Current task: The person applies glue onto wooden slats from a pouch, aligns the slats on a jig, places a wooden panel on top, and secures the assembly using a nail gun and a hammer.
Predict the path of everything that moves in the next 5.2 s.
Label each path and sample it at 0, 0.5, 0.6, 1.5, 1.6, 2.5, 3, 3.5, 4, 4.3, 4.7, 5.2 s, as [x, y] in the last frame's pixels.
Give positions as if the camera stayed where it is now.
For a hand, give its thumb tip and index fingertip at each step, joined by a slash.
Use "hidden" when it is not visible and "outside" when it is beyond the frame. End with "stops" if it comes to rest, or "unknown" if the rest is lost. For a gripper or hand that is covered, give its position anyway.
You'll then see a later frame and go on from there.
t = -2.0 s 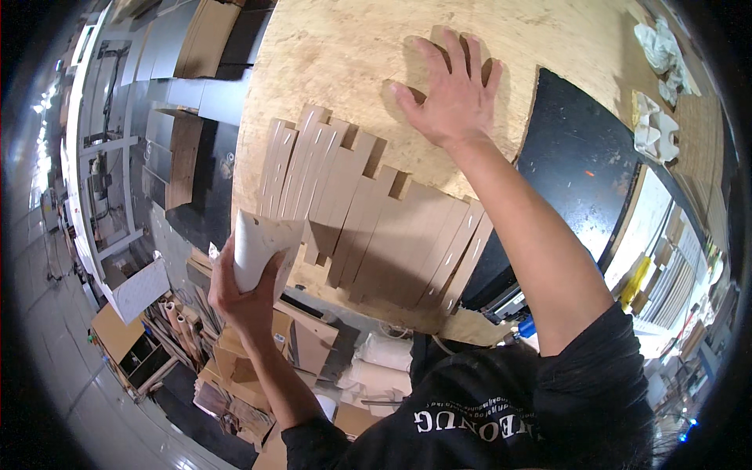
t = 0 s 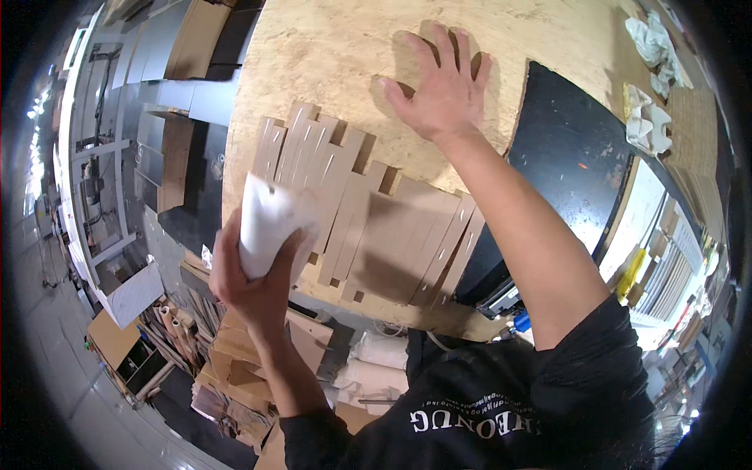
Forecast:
white glue pouch: [275, 226] [300, 171] [296, 191] [293, 241] [305, 220] [297, 296] [300, 284] [332, 195] [310, 275] [308, 294] [326, 262] [335, 251]
left hand: [292, 234]/[242, 210] [312, 181]/[267, 149] [307, 197]/[263, 168] [310, 252]/[259, 225] [319, 231]/[272, 199] [307, 304]/[267, 283] [313, 292]/[266, 273] [345, 210]/[300, 176] [322, 285]/[282, 263] [317, 302]/[279, 284] [343, 272]/[291, 249] [346, 262]/[305, 236]

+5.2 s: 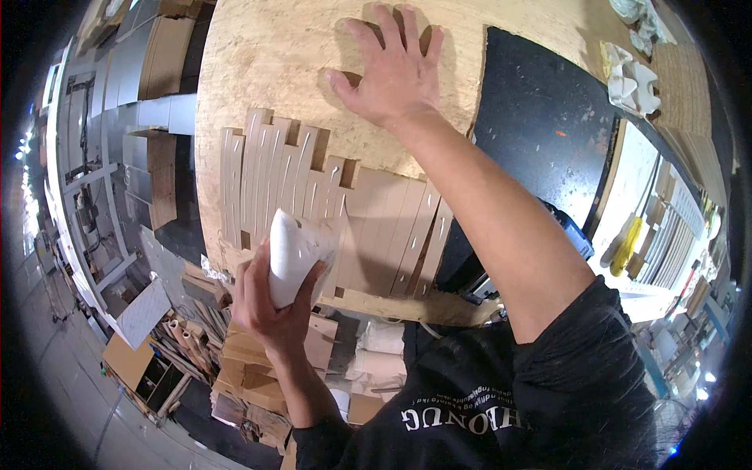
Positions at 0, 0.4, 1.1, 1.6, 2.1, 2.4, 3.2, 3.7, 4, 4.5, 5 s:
white glue pouch: [300, 254] [297, 309] [307, 269] [313, 245] [318, 309] [322, 295] [326, 294] [328, 305] [357, 242] [339, 314] [346, 304]
left hand: [313, 263]/[267, 244] [312, 317]/[267, 303] [323, 280]/[268, 262] [325, 253]/[277, 234] [330, 316]/[288, 303] [339, 302]/[284, 285] [341, 302]/[294, 287] [344, 315]/[294, 302] [371, 255]/[323, 231] [354, 321]/[309, 309] [365, 310]/[310, 298]

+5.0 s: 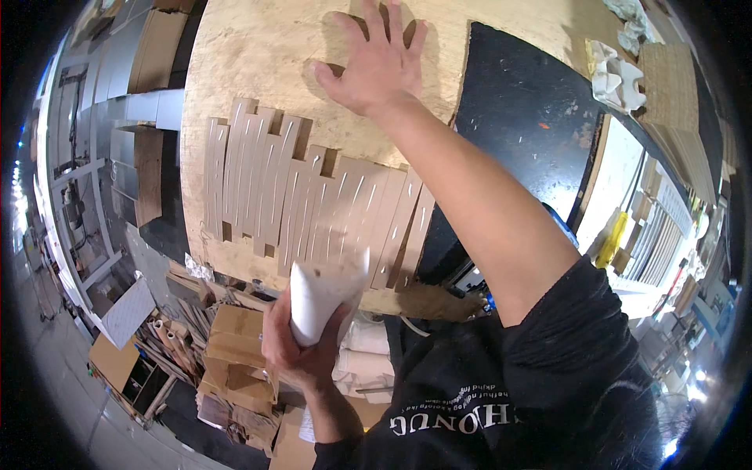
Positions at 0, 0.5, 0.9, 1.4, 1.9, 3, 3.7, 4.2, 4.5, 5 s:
white glue pouch: [324, 297] [344, 240] [332, 307] [324, 327] [357, 249] [350, 304] [373, 289] [338, 299] [566, 208] [558, 106]
left hand: [345, 304]/[289, 291] [353, 254]/[309, 231] [340, 312]/[297, 300] [334, 330]/[295, 321] [365, 247]/[321, 228] [353, 302]/[311, 293] [371, 292]/[335, 282] [349, 284]/[323, 265] [538, 171]/[556, 150] [546, 77]/[525, 70]
right hand: [322, 65]/[344, 14] [318, 68]/[341, 16] [321, 66]/[343, 17] [328, 49]/[347, 8] [487, 117]/[481, 57] [480, 113]/[473, 55] [487, 110]/[482, 52] [473, 371]/[491, 280] [594, 230]/[578, 173] [624, 152]/[608, 121]

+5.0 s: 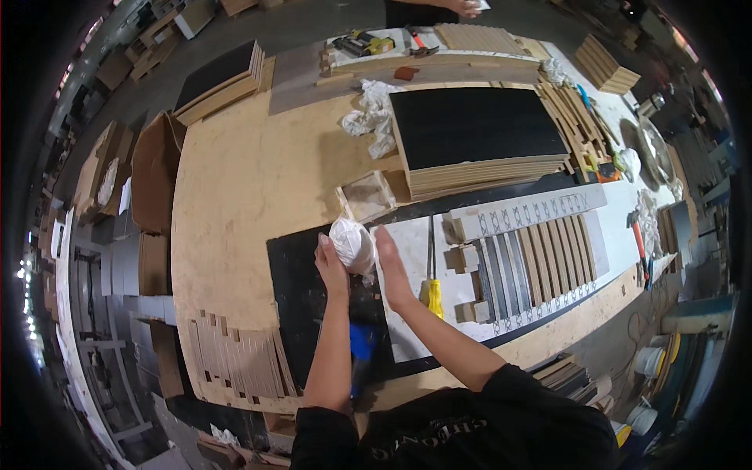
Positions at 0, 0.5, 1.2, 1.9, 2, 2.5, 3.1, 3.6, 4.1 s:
white glue pouch: [351, 244] [366, 238] [356, 250] stops
wooden slat: [284, 362] [284, 362] [284, 362] [284, 362] [284, 362] [312, 388] [537, 312] [580, 293] [570, 297]
wooden slat: [275, 363] [275, 363] [275, 363] [275, 363] [275, 363] [302, 384] [521, 306] [566, 291] [550, 294]
wooden slat: [267, 364] [267, 364] [267, 364] [267, 364] [267, 364] [290, 389] [521, 312] [512, 286] [517, 272]
left hand: [320, 239]/[328, 234] [379, 258]/[347, 228] [290, 398]/[272, 394] [307, 391]/[272, 380] [305, 392]/[270, 381] [322, 421]/[285, 411] [495, 352]/[494, 342] [500, 323]/[494, 319] [508, 325]/[507, 325]
right hand: [378, 247]/[381, 228] [400, 279]/[390, 265] [342, 359]/[339, 362] [324, 391]/[321, 385] [318, 393]/[313, 388] [313, 375]/[291, 375] [556, 290]/[520, 293] [594, 274]/[560, 277] [582, 273]/[544, 282]

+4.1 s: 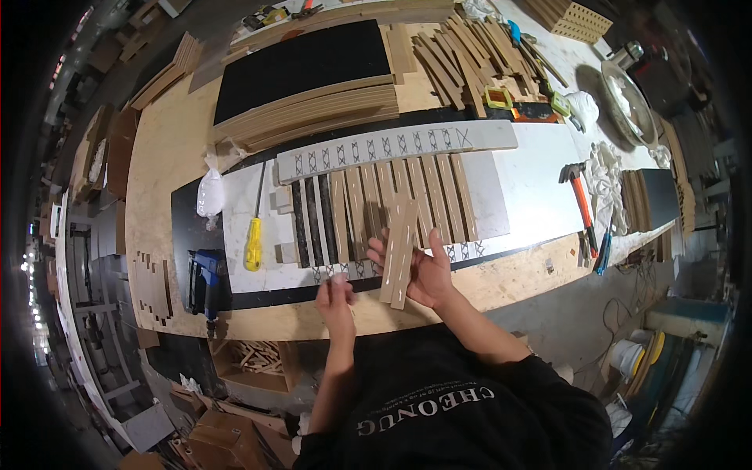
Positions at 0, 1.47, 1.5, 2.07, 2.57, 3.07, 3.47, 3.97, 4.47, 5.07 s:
wooden slat: [404, 255] [407, 267] [407, 265] [315, 247] [315, 223] stops
wooden slat: [394, 249] [328, 224] stops
left hand: [337, 278]/[346, 279] [352, 282]/[345, 269] [353, 285]/[348, 273] [326, 291]/[328, 285] [306, 275]/[311, 273] [185, 319]/[181, 318] [175, 299]/[169, 306] [177, 296]/[176, 300] [186, 306]/[178, 310] [180, 282]/[176, 284]
right hand: [438, 228]/[384, 233] [437, 238]/[385, 244] [437, 237]/[384, 243] [398, 233]/[361, 235] [434, 248]/[387, 253] [326, 273]/[311, 264] [300, 273]/[283, 267] [311, 278]/[294, 267] [365, 270]/[331, 265] [325, 277]/[304, 269]

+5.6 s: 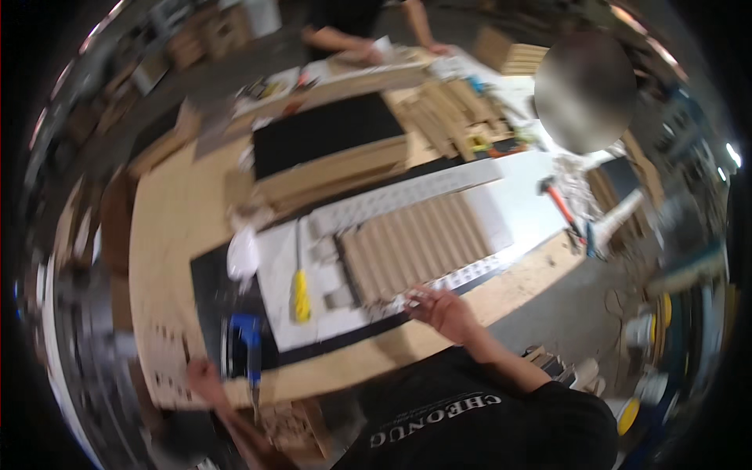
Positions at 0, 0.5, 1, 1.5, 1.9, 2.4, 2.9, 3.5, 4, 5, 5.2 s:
wooden slat: [194, 352] [342, 294] [340, 276] [338, 267] [341, 260] stops
left hand: [211, 376]/[204, 372] [357, 337]/[350, 336] [358, 334]/[342, 323] [359, 326]/[341, 330] [375, 324]/[348, 330] [374, 318]/[361, 296] [377, 331]/[367, 311] [365, 327]/[355, 303] [353, 318]/[338, 296] [337, 294]/[337, 271] [334, 300]/[335, 279]
right hand: [430, 295]/[406, 297] [417, 269]/[389, 276] [431, 247]/[404, 251] [443, 239]/[413, 243] [441, 242]/[414, 245] [416, 271]/[404, 258] [404, 335]/[396, 330] [406, 337]/[399, 331] [404, 332]/[396, 325] [369, 312]/[369, 309] [366, 312]/[364, 308]

